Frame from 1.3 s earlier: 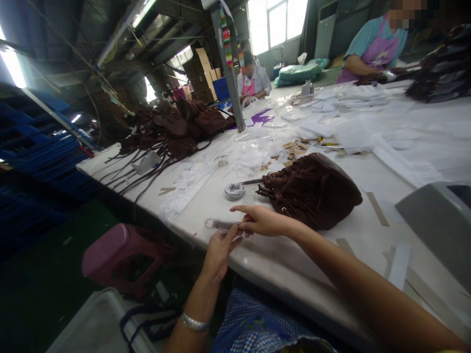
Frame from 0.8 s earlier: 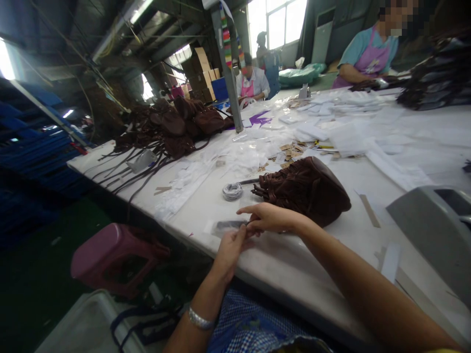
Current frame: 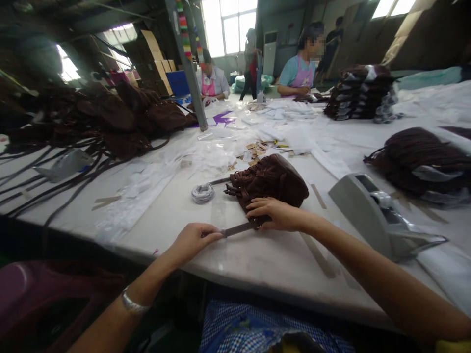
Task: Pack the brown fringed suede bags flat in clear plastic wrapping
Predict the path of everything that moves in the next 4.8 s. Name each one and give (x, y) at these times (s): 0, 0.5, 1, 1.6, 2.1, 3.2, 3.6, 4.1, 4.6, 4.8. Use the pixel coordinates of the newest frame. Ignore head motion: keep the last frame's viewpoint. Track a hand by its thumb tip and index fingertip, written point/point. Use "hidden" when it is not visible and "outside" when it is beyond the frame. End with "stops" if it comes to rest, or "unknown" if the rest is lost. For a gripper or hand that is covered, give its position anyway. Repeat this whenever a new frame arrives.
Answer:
plastic-wrapped bag strap: (237, 229) (251, 223) (238, 233) (230, 245) (229, 244) (274, 250) (275, 246) (271, 248) (266, 249) (266, 250)
left hand: (223, 235)/(223, 238) (253, 226)/(249, 226) (237, 217)/(238, 223) (222, 258)/(224, 248) (214, 259)/(216, 252) (271, 233)/(276, 242) (266, 232)/(264, 220) (266, 245)/(263, 241) (267, 245)/(270, 239) (266, 244)/(268, 238)
right hand: (259, 231)/(246, 219) (255, 232)/(245, 221) (253, 231)/(247, 225) (240, 246)/(228, 234) (243, 238)/(240, 236) (274, 271)/(265, 254) (275, 269)/(263, 260) (275, 280)/(258, 270) (281, 243)/(265, 233) (276, 246)/(260, 238)

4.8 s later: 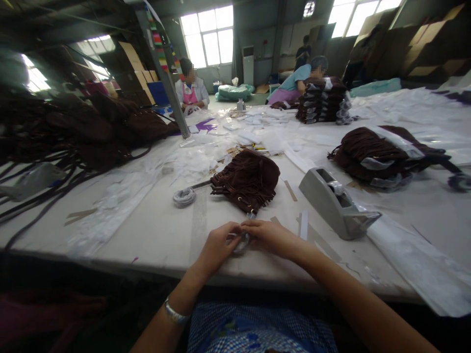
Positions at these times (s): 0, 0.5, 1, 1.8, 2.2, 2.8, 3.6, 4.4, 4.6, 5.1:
plastic-wrapped bag strap: (241, 242) (235, 241) (234, 235) (224, 239) (213, 232) (203, 238) (195, 239) (252, 281) (256, 278) (257, 274)
left hand: (241, 237)/(243, 232) (227, 228)/(228, 228) (233, 238)/(233, 229) (215, 232)/(214, 225) (202, 231)/(197, 223) (191, 237)/(184, 227) (180, 240)/(176, 236) (242, 298)/(251, 295) (254, 286)/(256, 275) (246, 295)/(262, 286)
right hand: (251, 238)/(236, 232) (244, 237)/(241, 232) (244, 236)/(239, 230) (245, 239)/(236, 237) (244, 234)/(237, 235) (202, 247)/(200, 231) (198, 246)/(194, 230) (253, 307)/(246, 295) (257, 298)/(254, 296) (260, 283)/(258, 292)

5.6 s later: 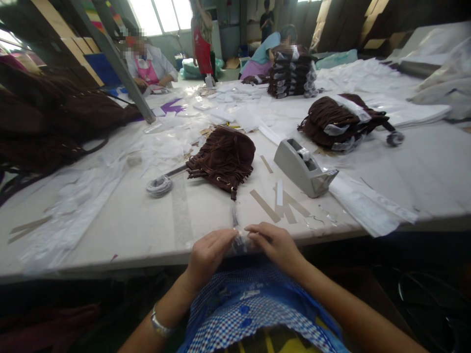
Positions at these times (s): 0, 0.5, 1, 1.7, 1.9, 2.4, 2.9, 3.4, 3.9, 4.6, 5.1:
plastic-wrapped bag strap: (241, 238) (233, 231) (229, 218) (229, 202) (230, 193) (237, 172) (234, 173) (234, 173) (244, 170) (250, 172) (252, 173)
left hand: (230, 242)/(239, 234) (232, 230)/(232, 223) (233, 222)/(233, 215) (234, 211)/(236, 205) (235, 198)/(236, 200) (233, 183)/(232, 176) (234, 176)/(233, 175) (235, 173)/(234, 174) (240, 181)/(238, 169) (244, 180)/(249, 167) (242, 178)/(251, 168)
right hand: (251, 236)/(244, 235) (241, 227)/(233, 221) (249, 221)/(235, 220) (239, 202)/(232, 203) (240, 192)/(234, 193) (241, 180)/(238, 179) (240, 178)/(240, 175) (237, 178)/(238, 173) (240, 175)/(239, 175) (247, 178)/(247, 179) (249, 180)/(248, 178)

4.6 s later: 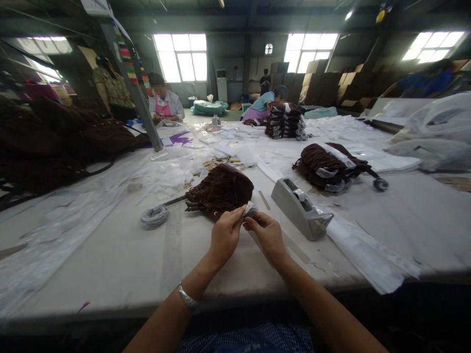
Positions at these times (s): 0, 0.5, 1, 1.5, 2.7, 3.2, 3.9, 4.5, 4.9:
plastic-wrapped bag strap: (249, 211) (251, 212) (252, 209) (250, 206) (253, 203) (252, 203) (257, 204) (253, 208) (255, 211)
left hand: (243, 219)/(248, 206) (241, 217)/(251, 207) (244, 216)/(248, 204) (248, 214)/(244, 208) stops
right hand: (246, 218)/(246, 218) (248, 220)/(247, 216) (249, 216)/(249, 219) (249, 214)/(249, 216) (251, 211)/(247, 206) (253, 207)/(250, 207) (253, 211)/(252, 206) (256, 210)/(253, 210) (253, 214)/(252, 214)

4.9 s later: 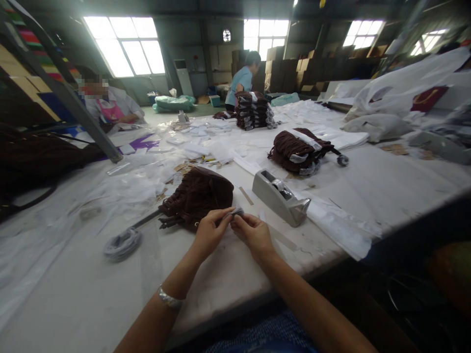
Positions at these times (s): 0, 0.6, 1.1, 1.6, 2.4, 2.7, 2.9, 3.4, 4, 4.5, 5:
plastic-wrapped bag strap: (237, 213) (228, 214) (206, 206) (176, 215) (164, 233) (169, 228) (173, 234) (162, 274) (225, 337) (210, 341) (194, 308)
brown fringed suede bag: (199, 195) (199, 195) (201, 201) (202, 202) (202, 205) stops
left hand: (232, 216)/(234, 208) (228, 220)/(228, 211) (208, 216)/(203, 208) (183, 218)/(173, 215) (175, 242)/(166, 235) (170, 247)/(168, 237) (162, 270)/(167, 259) (99, 343)/(107, 344) outside outside/(197, 335) outside/(180, 340)
right hand: (235, 218)/(234, 216) (233, 219)/(230, 217) (210, 211)/(205, 205) (189, 224)/(184, 208) (181, 242)/(167, 230) (185, 235)/(175, 227) (189, 239)/(184, 241) (209, 242)/(192, 241) (224, 323)/(222, 338) (216, 320)/(207, 315) (216, 260)/(214, 259)

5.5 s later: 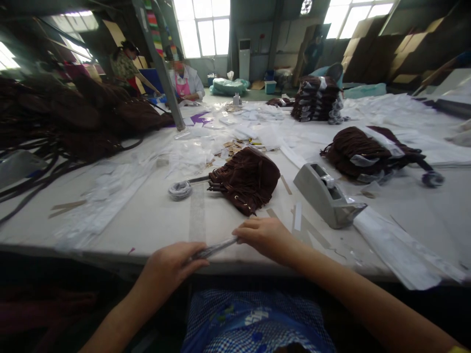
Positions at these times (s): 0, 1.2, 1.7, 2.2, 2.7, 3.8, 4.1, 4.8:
plastic-wrapped bag strap: (218, 247) (223, 217) (218, 212) (222, 208) (225, 201) (231, 227) (257, 256) (273, 283)
left hand: (205, 262)/(205, 249) (215, 219)/(216, 212) (226, 211)/(227, 206) (215, 204)/(217, 201) (206, 203)/(207, 198) (212, 218)/(204, 210) (253, 261)/(246, 253) (272, 266)/(270, 272)
right hand: (240, 240)/(234, 237) (249, 222)/(245, 221) (243, 221)/(240, 220) (253, 211)/(247, 205) (249, 214)/(245, 213) (251, 236)/(244, 220) (259, 273)/(255, 260) (284, 303)/(279, 297)

